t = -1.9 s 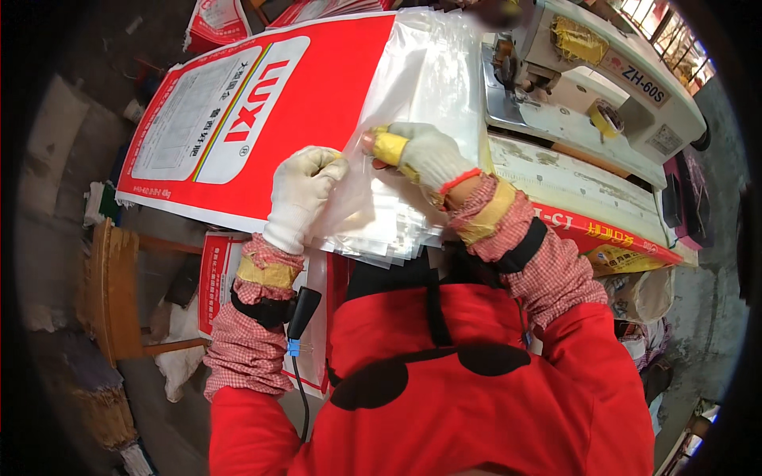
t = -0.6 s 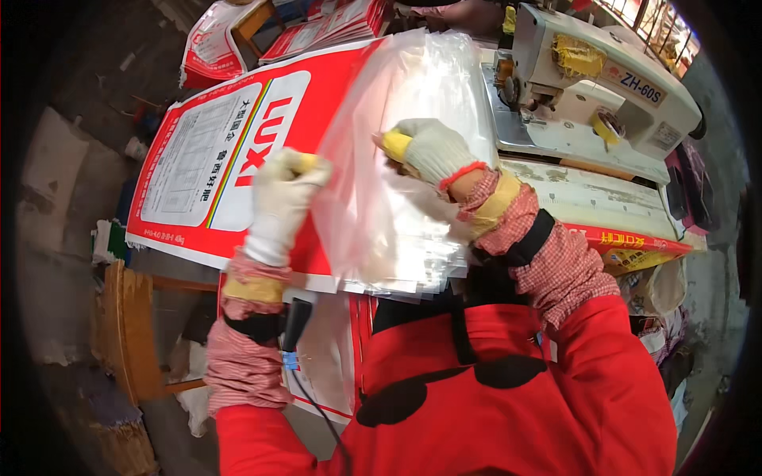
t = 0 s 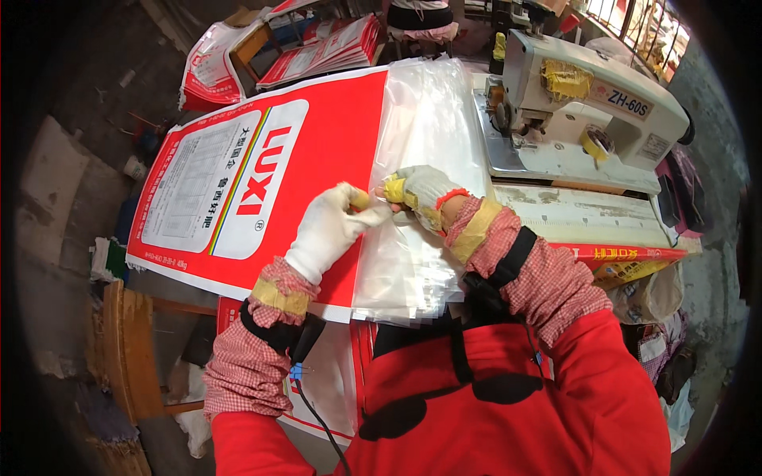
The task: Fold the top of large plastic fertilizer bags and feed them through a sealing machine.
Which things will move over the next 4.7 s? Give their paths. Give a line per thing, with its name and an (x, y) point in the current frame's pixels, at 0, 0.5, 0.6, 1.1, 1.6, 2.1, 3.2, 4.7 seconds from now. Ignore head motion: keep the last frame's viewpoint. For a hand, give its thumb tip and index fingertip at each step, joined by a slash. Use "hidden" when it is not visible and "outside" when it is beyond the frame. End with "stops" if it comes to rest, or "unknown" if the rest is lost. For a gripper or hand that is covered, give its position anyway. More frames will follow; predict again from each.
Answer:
red and white LUXI fertilizer bag with clear liner: (292, 184) (298, 179) (293, 181) (292, 186) (277, 205) (316, 236) (394, 213) (443, 267)
left hand: (380, 212)/(364, 210) (266, 158)/(270, 166) (311, 168)/(311, 173) (257, 172)/(262, 171) (294, 347)/(299, 341) (380, 147)/(396, 121) outside (462, 100)/(460, 96)
right hand: (379, 185)/(382, 198) (401, 193)/(413, 192) (380, 187)/(390, 188) (407, 194)/(412, 187) (351, 163)/(348, 163) (327, 179)/(327, 175) (444, 264)/(441, 251) (528, 284)/(517, 269)

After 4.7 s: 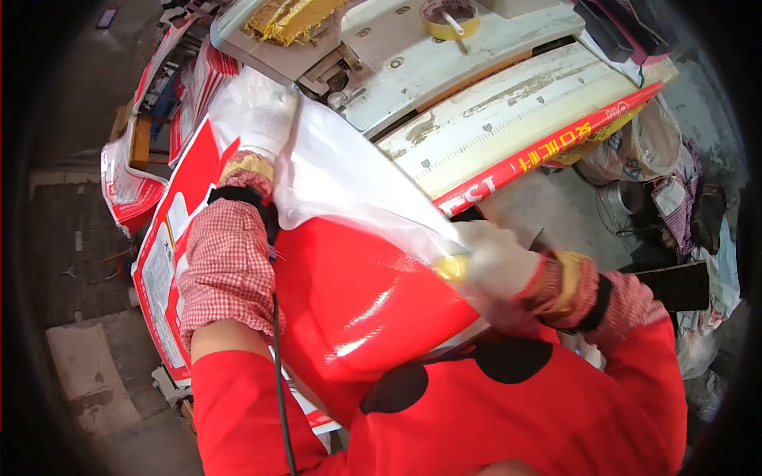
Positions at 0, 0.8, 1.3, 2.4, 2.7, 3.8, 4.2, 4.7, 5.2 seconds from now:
red and white LUXI fertilizer bag with clear liner: (339, 292) (314, 266) (266, 202) (261, 162) (254, 200) (234, 207) (244, 157) (242, 184) (243, 154)
left hand: (280, 93)/(278, 89) (297, 124)/(304, 117) (234, 45)/(232, 39) (316, 277)/(268, 275) (328, 341)/(335, 329) (347, 357)/(339, 349) (248, 331)/(236, 311) (417, 325)/(409, 310) (293, 269)/(287, 254)
right hand: (434, 267)/(423, 246) (476, 272)/(459, 228) (343, 135)/(349, 126) (335, 139)/(336, 140) (346, 164)/(348, 156) (358, 120)/(362, 124) (354, 119)/(348, 127) (326, 135)/(307, 141) (372, 154)/(372, 150)

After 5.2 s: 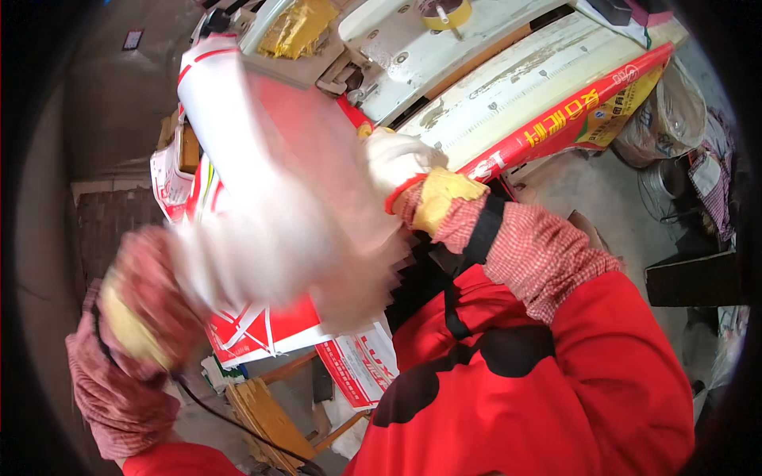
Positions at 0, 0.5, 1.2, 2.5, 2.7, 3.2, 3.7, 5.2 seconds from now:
red and white LUXI fertilizer bag with clear liner: (262, 161) (230, 153) (176, 223) (318, 413) (355, 403) (362, 377) (357, 367) (349, 395)
left hand: (305, 251)/(299, 239) (344, 155)/(339, 157) (141, 329)/(130, 317) (438, 429)/(424, 424) (453, 414)/(454, 405) (458, 404)/(464, 404) (430, 393)/(434, 395) (290, 274)/(292, 273)
right hand: (382, 149)/(382, 145) (335, 123)/(327, 125) (257, 180)/(260, 175) (288, 395)/(289, 390) (329, 333)/(332, 346) (341, 324)/(343, 334) (367, 273)/(365, 284) (291, 271)/(306, 267)

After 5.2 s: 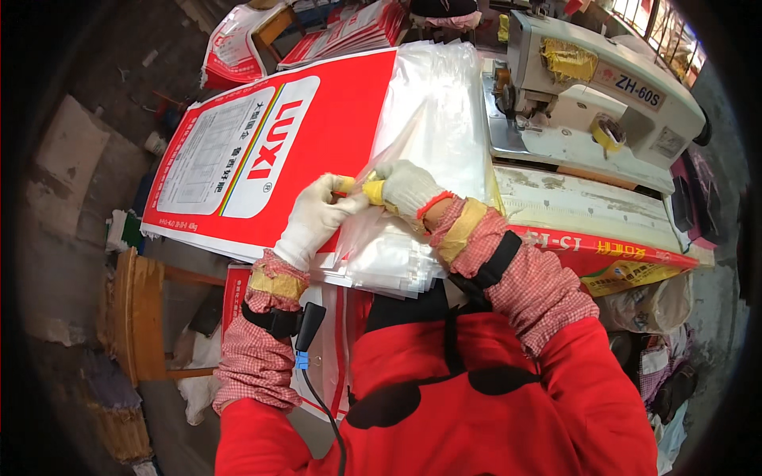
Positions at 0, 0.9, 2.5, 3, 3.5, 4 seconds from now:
red and white LUXI fertilizer bag with clear liner: (304, 155) (288, 183) (355, 174) (360, 203) (363, 207) (408, 243)
left hand: (358, 190)/(356, 190) (307, 365)/(312, 364) outside (452, 8)/(444, 3) (453, 7)/(448, 7) (486, 92)/(489, 88)
right hand: (360, 187)/(368, 197) (400, 99)/(396, 98) (414, 283)/(398, 267) (491, 203)/(496, 182) (427, 214)/(441, 212) (526, 277)/(519, 269)

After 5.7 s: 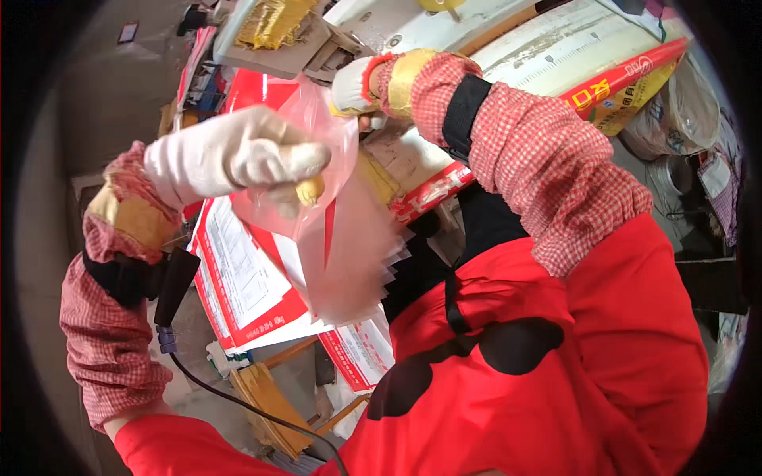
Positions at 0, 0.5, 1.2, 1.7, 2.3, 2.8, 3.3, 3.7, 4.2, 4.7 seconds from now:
red and white LUXI fertilizer bag with clear liner: (274, 143) (280, 214) (260, 196) (234, 172) (247, 166) (257, 187) (180, 157) (175, 187) (232, 255) (228, 280)
left hand: (316, 213)/(305, 222) (411, 355)/(403, 344) (258, 316)/(258, 306) (339, 297)/(306, 274) (388, 288)/(389, 271) (359, 298)/(355, 290) (318, 118)/(319, 117) (163, 293)/(154, 293) (260, 345)/(262, 331) (256, 334)/(258, 322)
right hand: (354, 118)/(360, 119) (393, 197)/(391, 180) (319, 160)/(330, 159) (347, 168)/(355, 165) (340, 148)/(347, 146) (366, 129)/(372, 127) (320, 132)/(317, 124) (316, 144)/(321, 140) (349, 376)/(353, 374) (211, 158)/(201, 144)

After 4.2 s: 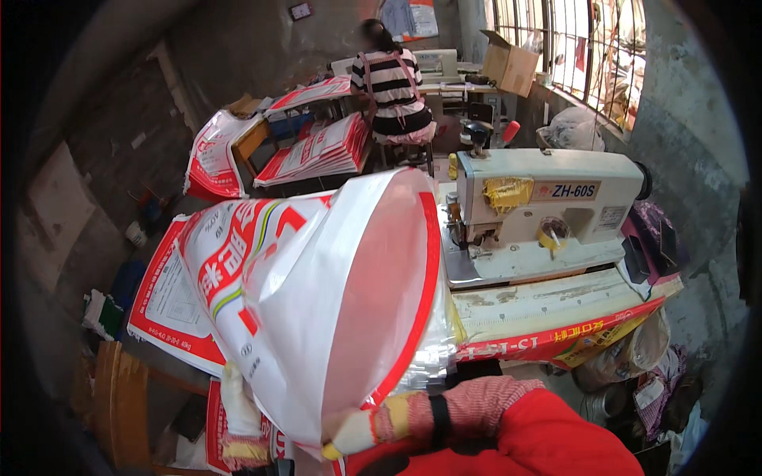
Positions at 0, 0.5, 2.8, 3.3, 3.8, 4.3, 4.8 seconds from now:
red and white LUXI fertilizer bag with clear liner: (310, 280) (296, 301) (269, 392) (278, 408) (296, 412) (332, 413) (332, 413)
red and white LUXI fertilizer bag with clear liner: (173, 303) (173, 303) (173, 303) (173, 303) (173, 303) (173, 303) (309, 294)
left hand: (235, 363)/(241, 353) (209, 346)/(219, 338) outside outside outside (317, 376)/(297, 360) (344, 339)/(345, 338)
right hand: (323, 447)/(321, 447) (412, 217)/(407, 200) (360, 353)/(366, 358) (341, 343)/(344, 341) (373, 355)/(361, 363) (389, 413)/(379, 405) (414, 304)/(406, 307)

